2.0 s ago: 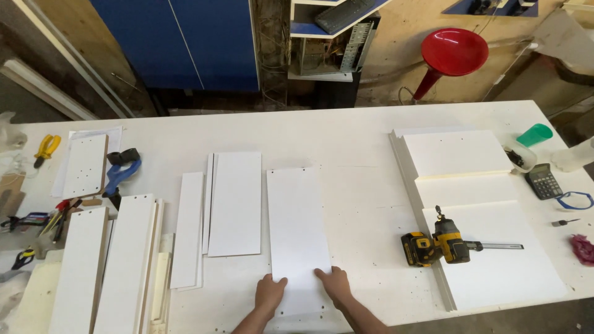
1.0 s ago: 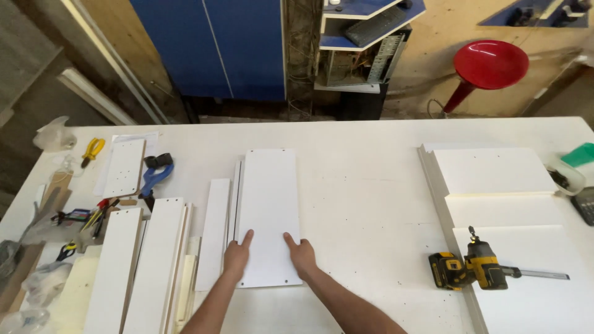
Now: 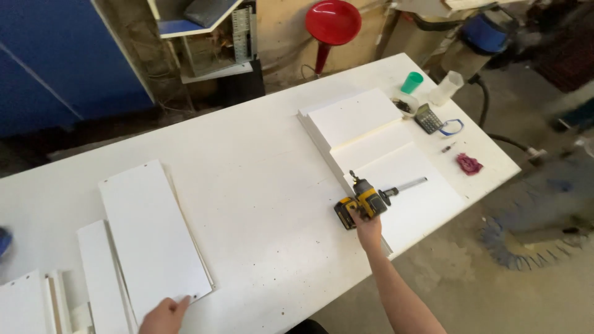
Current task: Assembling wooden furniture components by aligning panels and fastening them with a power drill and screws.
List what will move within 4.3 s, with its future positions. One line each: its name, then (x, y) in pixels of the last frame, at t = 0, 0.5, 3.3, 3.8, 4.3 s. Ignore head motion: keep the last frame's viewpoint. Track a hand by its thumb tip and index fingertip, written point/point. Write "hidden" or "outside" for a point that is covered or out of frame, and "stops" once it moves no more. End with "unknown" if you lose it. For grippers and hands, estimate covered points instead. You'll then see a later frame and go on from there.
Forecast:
yellow and black cordless drill: (360, 204) (296, 256) hidden hidden hidden
left hand: (186, 298)/(177, 318) outside/(267, 332) unknown
right hand: (351, 211)/(364, 207) (290, 264)/(285, 249) outside outside outside

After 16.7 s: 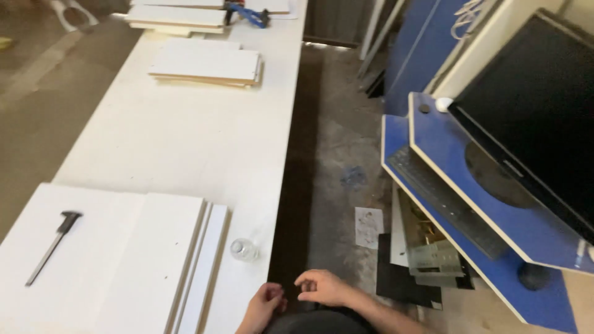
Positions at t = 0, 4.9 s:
clear plastic water bottle: (244, 250) outside

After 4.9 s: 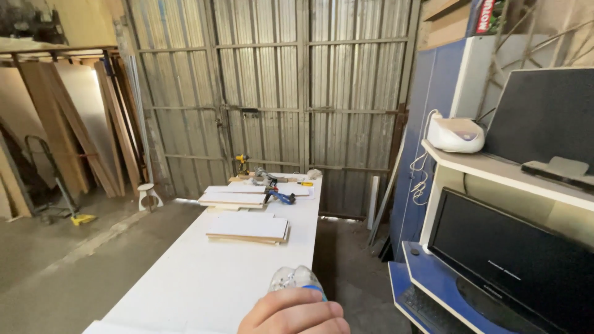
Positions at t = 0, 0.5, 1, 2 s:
clear plastic water bottle: (295, 288) outside outside hidden

